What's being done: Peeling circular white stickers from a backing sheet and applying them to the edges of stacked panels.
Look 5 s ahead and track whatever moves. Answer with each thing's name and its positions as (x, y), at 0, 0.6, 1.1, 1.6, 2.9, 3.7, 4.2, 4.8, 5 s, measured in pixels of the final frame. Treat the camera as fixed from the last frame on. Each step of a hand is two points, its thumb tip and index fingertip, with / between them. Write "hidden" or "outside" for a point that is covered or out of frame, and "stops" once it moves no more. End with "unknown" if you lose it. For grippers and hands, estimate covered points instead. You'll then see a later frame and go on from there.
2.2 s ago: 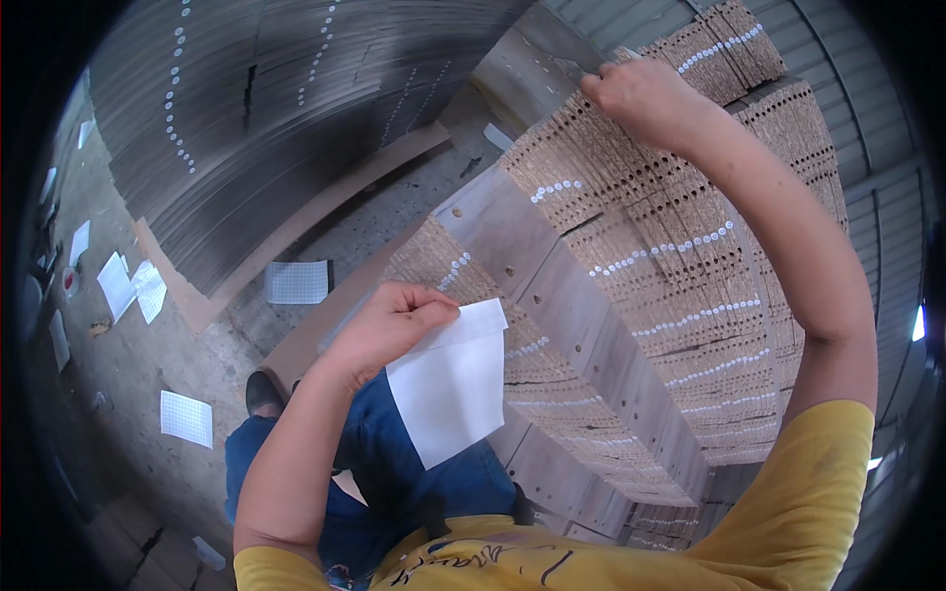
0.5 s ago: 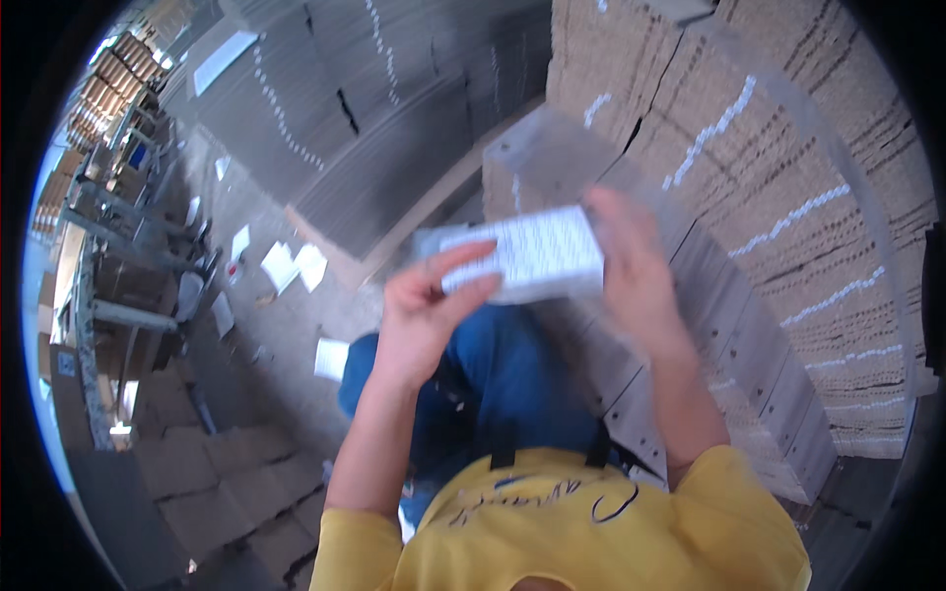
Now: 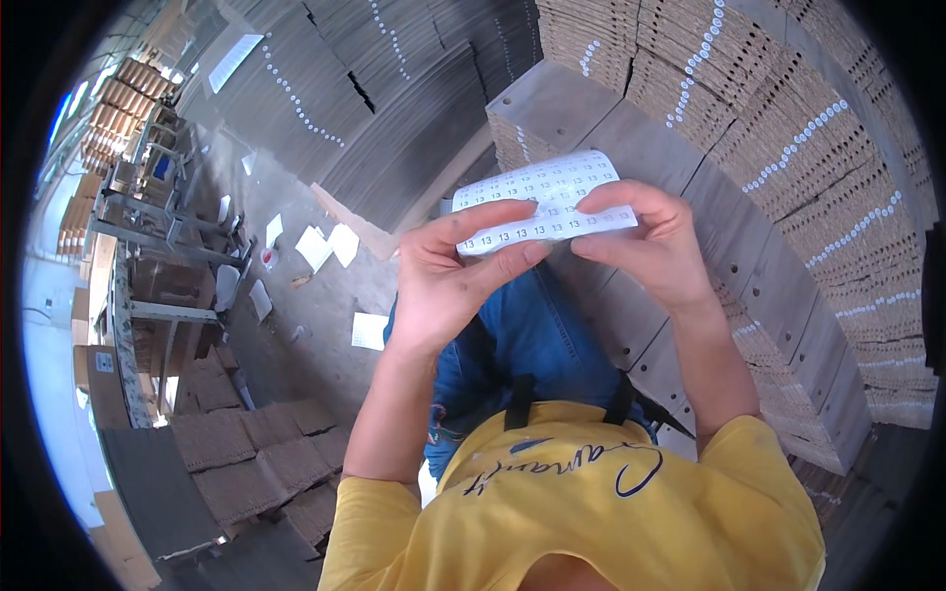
white sticker backing sheet: (538, 204) (514, 195) (511, 197) (506, 189) (483, 157) stops
left hand: (533, 248)/(528, 213) (510, 227)/(496, 183) (481, 189)/(484, 180) (479, 186)/(481, 173) (457, 169)/(454, 153) stops
right hand: (581, 247)/(578, 207) (551, 210)/(548, 181) (562, 173)/(552, 168) (543, 145)/(542, 126) outside outside outside (596, 0)/(623, 1) outside

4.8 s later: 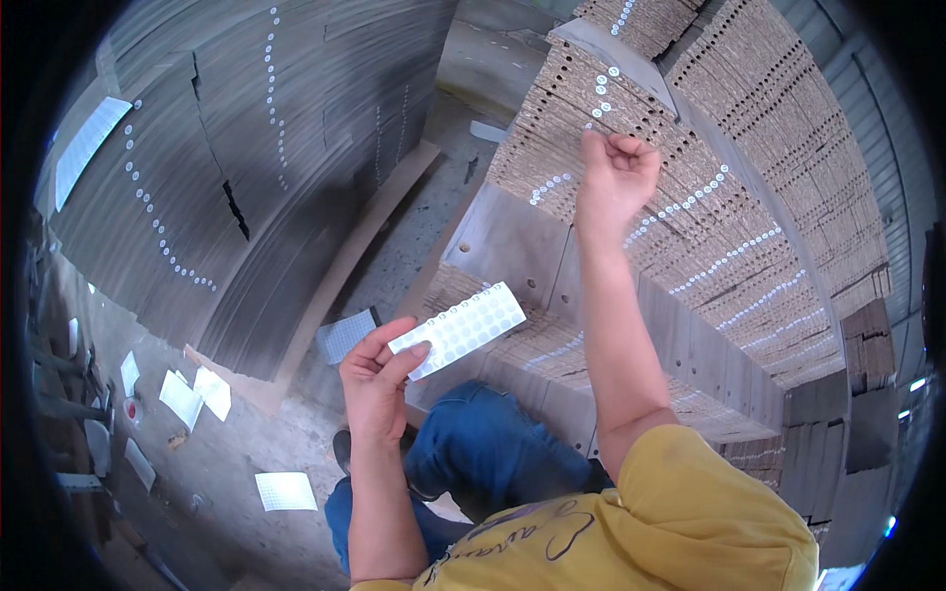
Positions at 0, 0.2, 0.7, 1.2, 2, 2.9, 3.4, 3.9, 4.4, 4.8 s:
white sticker backing sheet: (460, 328) (464, 327) (461, 332) (460, 328) (447, 322) (425, 348) (453, 335) (455, 343) (457, 350) (461, 348)
left hand: (424, 351)/(410, 322) (428, 347)/(414, 319) (424, 353)/(410, 323) (418, 343)/(404, 316) (440, 341)/(425, 311) (445, 360)/(435, 322) (446, 360)/(429, 319) (448, 362)/(431, 328) (447, 364)/(434, 332) (452, 361)/(439, 331)
right hand: (593, 135)/(619, 139) (600, 131)/(623, 138) (591, 154)/(602, 132) (608, 159)/(599, 128) (541, 258)/(529, 243) (462, 347)/(453, 343) (601, 146)/(591, 147) (599, 134)/(599, 144) (593, 145)/(608, 145) (600, 154)/(603, 152)

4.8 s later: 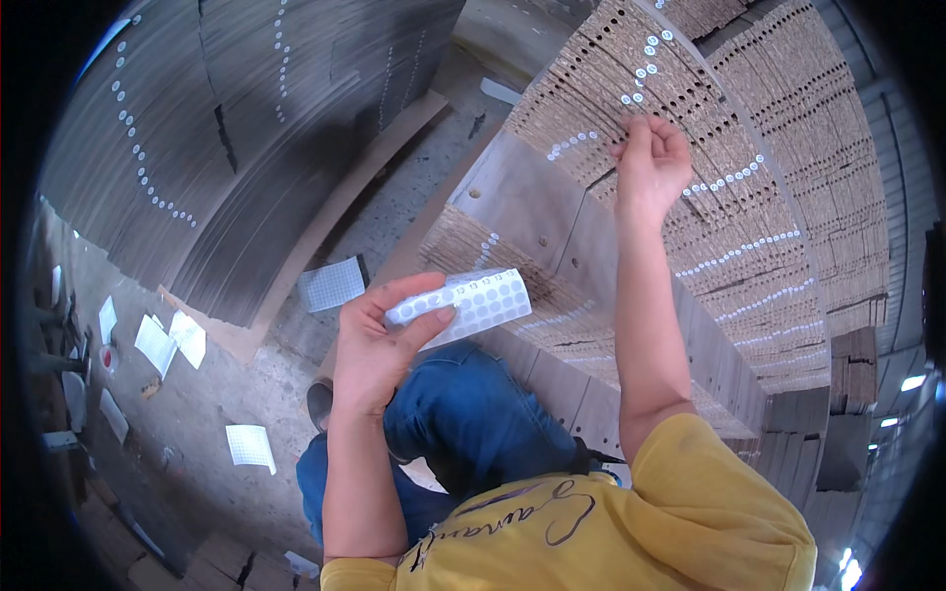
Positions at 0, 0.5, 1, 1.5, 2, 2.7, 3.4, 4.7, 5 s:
white sticker backing sheet: (464, 304) (443, 285) (410, 295) (427, 306) (442, 295) (447, 303) (447, 301) (480, 79) (479, 77)
left hand: (452, 318)/(440, 283) (431, 299)/(414, 273) (440, 301)/(423, 273) (429, 309)/(425, 284) (420, 304)/(416, 274) (423, 309)/(416, 282) (424, 307)/(414, 279) (542, 148)/(596, 111) (532, 147)/(593, 108)
right hand: (636, 119)/(639, 118) (625, 130)/(610, 115) (464, 282)/(445, 269) (477, 306)/(468, 293) (620, 111)/(609, 106) (604, 106)/(606, 111) (608, 116)/(623, 117) (623, 149)/(623, 125) (623, 149)/(624, 126)

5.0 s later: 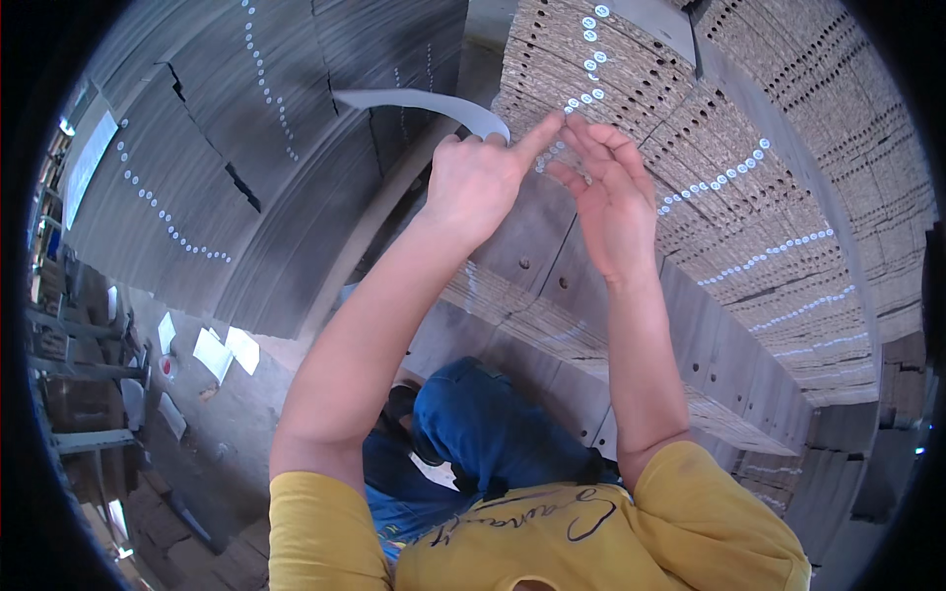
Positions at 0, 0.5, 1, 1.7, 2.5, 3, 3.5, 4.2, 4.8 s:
white sticker backing sheet: (432, 106) (409, 154) (430, 184) (436, 275) (408, 268) (389, 270) (401, 280) (386, 279) (395, 279)
left hand: (504, 165)/(559, 112) (506, 161)/(561, 111) (515, 179)/(558, 115) (433, 293)/(412, 259) (398, 279)/(379, 255) (369, 283)/(349, 265) (379, 291)/(361, 273) (395, 294)/(379, 277) (401, 295)/(383, 274)
right hand: (593, 155)/(591, 128) (596, 159)/(590, 131) (625, 200)/(617, 177) (518, 258)/(513, 239) (514, 211)/(517, 208) (577, 125)/(574, 123) (580, 123)/(575, 124) (451, 250)/(442, 238) (455, 268)/(450, 258)

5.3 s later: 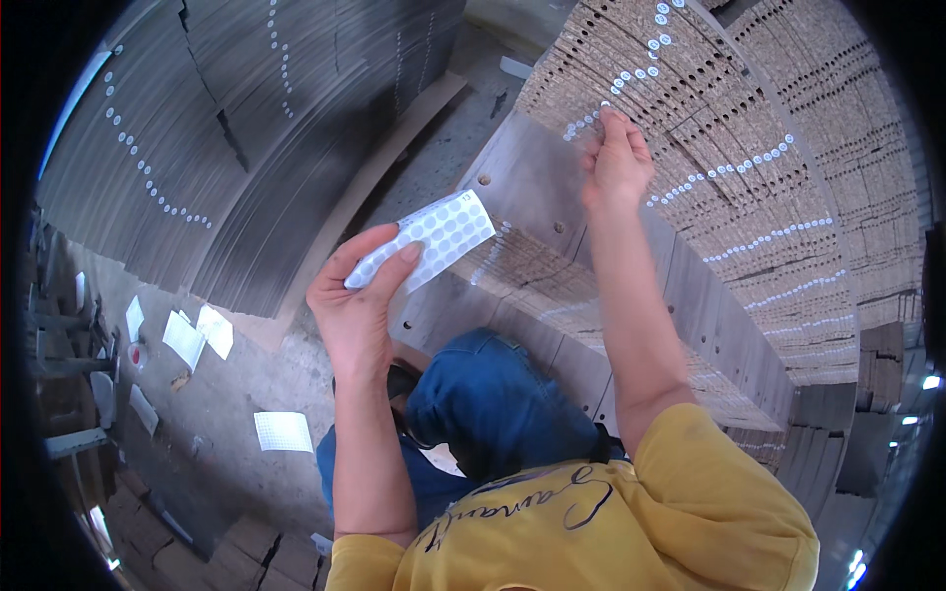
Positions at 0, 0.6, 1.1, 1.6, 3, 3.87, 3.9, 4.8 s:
white sticker backing sheet: (430, 239) (438, 251) (433, 252) (428, 242) (437, 252) (271, 376) (269, 387) (314, 425)
left hand: (415, 254)/(391, 229) (423, 265)/(401, 238) (421, 266)/(399, 240) (432, 267)/(421, 245) (424, 269)/(402, 242) (290, 399)/(284, 382) (292, 412)/(286, 394) (324, 467)/(330, 450)
right hand: (606, 112)/(605, 113) (614, 106)/(610, 105) (617, 120)/(621, 124) (509, 218)/(502, 208) (619, 114)/(616, 129) (590, 280)/(594, 248) (588, 277)/(593, 244) (605, 320)/(624, 250)

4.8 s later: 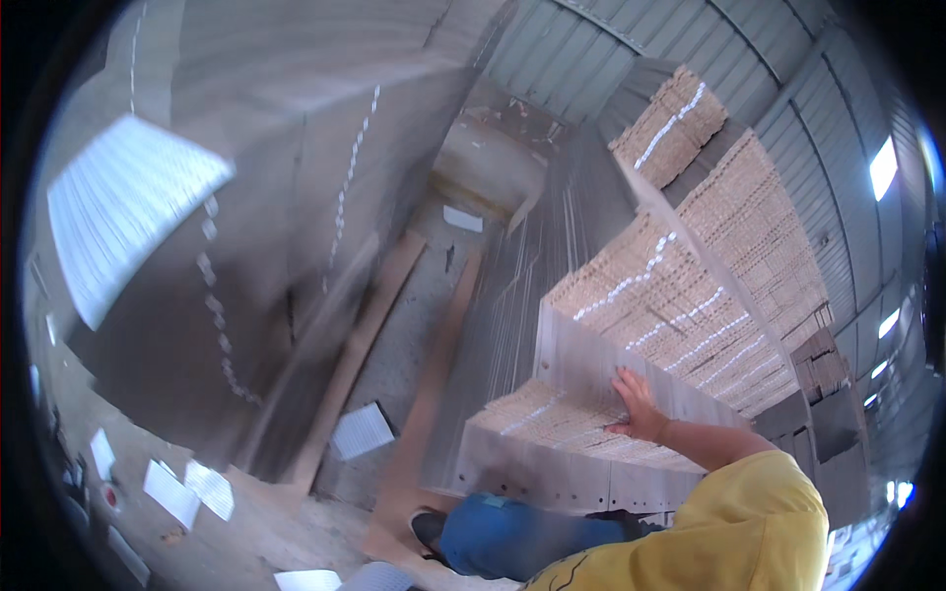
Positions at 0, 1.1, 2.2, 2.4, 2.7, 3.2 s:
white sticker backing sheet: (377, 578) outside outside outside (660, 463) hidden
right hand: (608, 432)/(614, 381) (609, 572)/(609, 568) outside outside (646, 565)/(645, 562) (607, 574)/(606, 571)

